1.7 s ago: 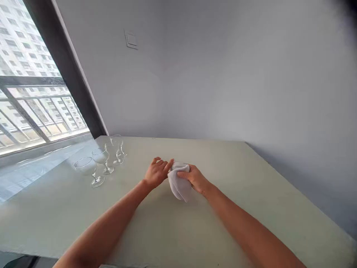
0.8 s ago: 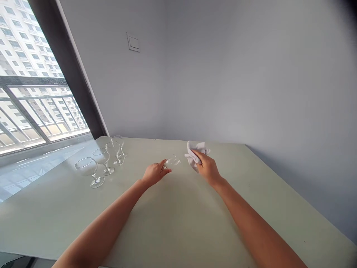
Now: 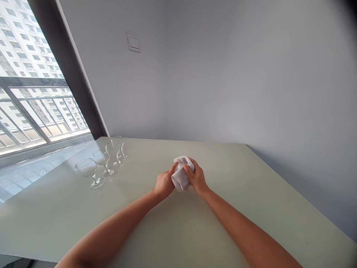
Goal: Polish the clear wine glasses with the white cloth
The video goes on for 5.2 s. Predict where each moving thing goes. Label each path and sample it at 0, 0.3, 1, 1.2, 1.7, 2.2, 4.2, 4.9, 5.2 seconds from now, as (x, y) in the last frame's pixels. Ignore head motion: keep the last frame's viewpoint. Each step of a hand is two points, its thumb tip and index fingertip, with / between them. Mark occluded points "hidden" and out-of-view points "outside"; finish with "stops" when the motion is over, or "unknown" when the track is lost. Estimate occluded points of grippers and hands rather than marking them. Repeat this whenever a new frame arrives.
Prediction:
white cloth: (182, 174) (181, 176) (186, 187) (177, 187) (186, 171) (176, 181) (171, 192) (171, 192) (176, 189)
clear wine glass: (181, 167) (183, 165) (176, 168) (171, 169) (174, 165) (164, 160) (235, 153) (234, 150) (234, 150)
clear wine glass: (119, 147) (119, 147) (119, 147) (119, 147) (119, 147) (119, 147) (119, 147) (119, 148) (126, 145)
left hand: (175, 179)/(176, 164) (182, 177)/(178, 163) (179, 167)/(178, 160) (177, 165)/(171, 161) (182, 170)/(172, 157) (174, 162)/(163, 151) (153, 160)/(150, 155) (130, 150)/(120, 150) (136, 146)/(134, 147)
right hand: (186, 166)/(186, 158) (186, 168)/(181, 168) (180, 176)/(177, 182) (179, 178)/(178, 176) (186, 168)/(184, 173) (178, 182)/(177, 183) (231, 159)/(237, 160) (183, 174)/(179, 170) (178, 170)/(181, 178)

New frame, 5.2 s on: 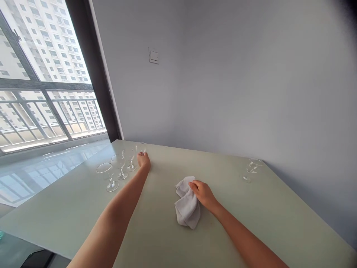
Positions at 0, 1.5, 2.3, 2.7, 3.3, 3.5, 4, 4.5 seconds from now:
white cloth: (187, 203) (200, 195) (205, 200) (219, 171) (204, 189) (198, 184) (194, 189) (197, 198)
clear wine glass: (141, 152) (197, 184) (198, 193) (194, 174) (198, 178) (199, 174) (196, 175) (189, 176)
left hand: (149, 152)/(147, 153) (189, 186)/(189, 186) (189, 189)/(189, 203) (188, 179)/(187, 188) (194, 187)/(192, 184) (191, 184)/(192, 185) (188, 189)/(190, 193) (190, 177)/(190, 174)
right hand: (190, 183)/(193, 191) (201, 193)/(198, 191) (207, 203)/(201, 200) (218, 174)/(211, 168) (205, 170)/(200, 174) (211, 171)/(198, 173) (194, 181)/(192, 180) (191, 184)/(191, 192)

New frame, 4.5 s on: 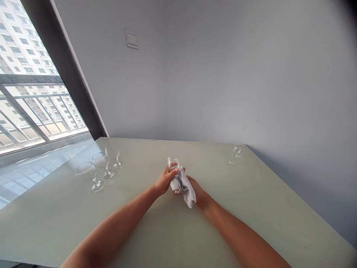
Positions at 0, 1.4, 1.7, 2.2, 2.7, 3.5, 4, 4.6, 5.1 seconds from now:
white cloth: (184, 187) hidden (174, 215) (174, 215) (174, 215) (171, 211) (177, 197) (181, 201) (194, 185)
clear wine glass: (174, 166) (158, 155) (172, 161) (218, 155) (226, 151) (224, 154) stops
clear wine glass: (89, 176) (89, 176) (89, 176) (89, 176) (89, 176) (89, 176) (88, 176) (111, 188) (180, 172)
left hand: (177, 167)/(178, 164) (162, 153)/(163, 154) (178, 165)/(173, 158) (182, 173)/(179, 167) (178, 170)/(176, 164) (167, 173)/(165, 167) (96, 183)/(83, 185) (116, 181)/(116, 178) (171, 174)/(171, 173)

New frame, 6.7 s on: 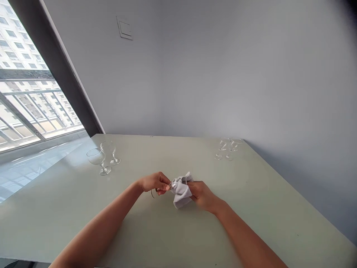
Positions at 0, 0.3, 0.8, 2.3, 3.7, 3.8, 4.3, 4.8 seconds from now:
white cloth: (181, 191) (197, 169) (187, 180) (184, 195) (173, 198) (179, 192) (191, 185) (192, 186)
clear wine glass: (177, 185) (176, 168) (188, 186) (172, 172) (171, 167) (176, 163) (211, 147) (210, 149)
left hand: (171, 189)/(169, 194) (169, 173)/(168, 174) (184, 190)/(182, 187) (178, 178)/(181, 169) (179, 173)/(171, 158) (181, 179)/(174, 160) (185, 200)/(194, 191) (187, 194)/(192, 194)
right hand: (187, 193)/(180, 195) (201, 177)/(191, 171) (189, 177)/(187, 181) (184, 184)/(183, 189) (179, 177)/(180, 177) (184, 170)/(186, 174) (207, 156)/(207, 160) (206, 163)/(206, 169)

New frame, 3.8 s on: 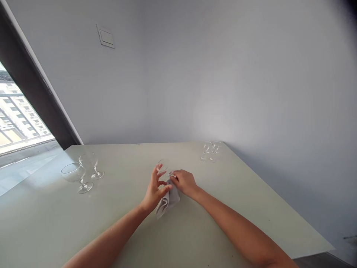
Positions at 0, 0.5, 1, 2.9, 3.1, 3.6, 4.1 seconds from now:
white cloth: (169, 199) (180, 191) (181, 192) (188, 193) (178, 187) (173, 202) (181, 215)
clear wine glass: (165, 171) (196, 152) stops
clear wine glass: (76, 177) (76, 177) (76, 177) (162, 170) (167, 182) (173, 189) (175, 199)
left hand: (171, 186)/(163, 167) (175, 207)/(183, 196) (177, 201)/(182, 200) (159, 176)/(156, 169) (169, 183)/(162, 170) (169, 189)/(169, 177) (170, 196)/(168, 207)
right hand: (172, 176)/(175, 181) (194, 160)/(194, 164) (193, 168)/(193, 173) (196, 169)/(192, 171) (192, 173)/(183, 172) (173, 195)/(170, 193) (183, 207)/(178, 204)

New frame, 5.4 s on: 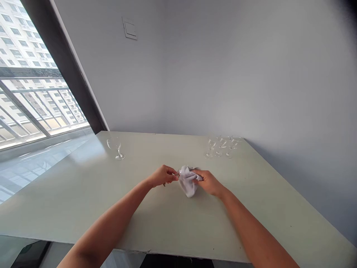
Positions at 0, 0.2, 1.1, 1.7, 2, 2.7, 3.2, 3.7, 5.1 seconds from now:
white cloth: (189, 181) (196, 161) (183, 185) (186, 180) (190, 178) (188, 217) (189, 218) (188, 203) (188, 188)
clear wine glass: (185, 174) (177, 164) (185, 166) (171, 165) (173, 168) (181, 177) (215, 153) (212, 149) (212, 151)
clear wine glass: (115, 148) (115, 148) (115, 148) (115, 148) (115, 148) (115, 148) (115, 148) (115, 148) (155, 153)
left hand: (178, 178)/(177, 179) (173, 170)/(171, 170) (180, 175)/(181, 165) (178, 169)/(175, 161) (181, 175)/(172, 160) (189, 185)/(183, 168) (189, 205)/(193, 196) (186, 195)/(187, 180) (156, 158)/(153, 153)
right hand: (194, 180)/(190, 174) (193, 175)/(189, 164) (184, 174)/(182, 170) (186, 173)/(183, 174) (190, 170)/(188, 172) (186, 180)/(185, 179) (213, 161)/(212, 164) (208, 156)/(209, 162) (194, 174)/(195, 174)

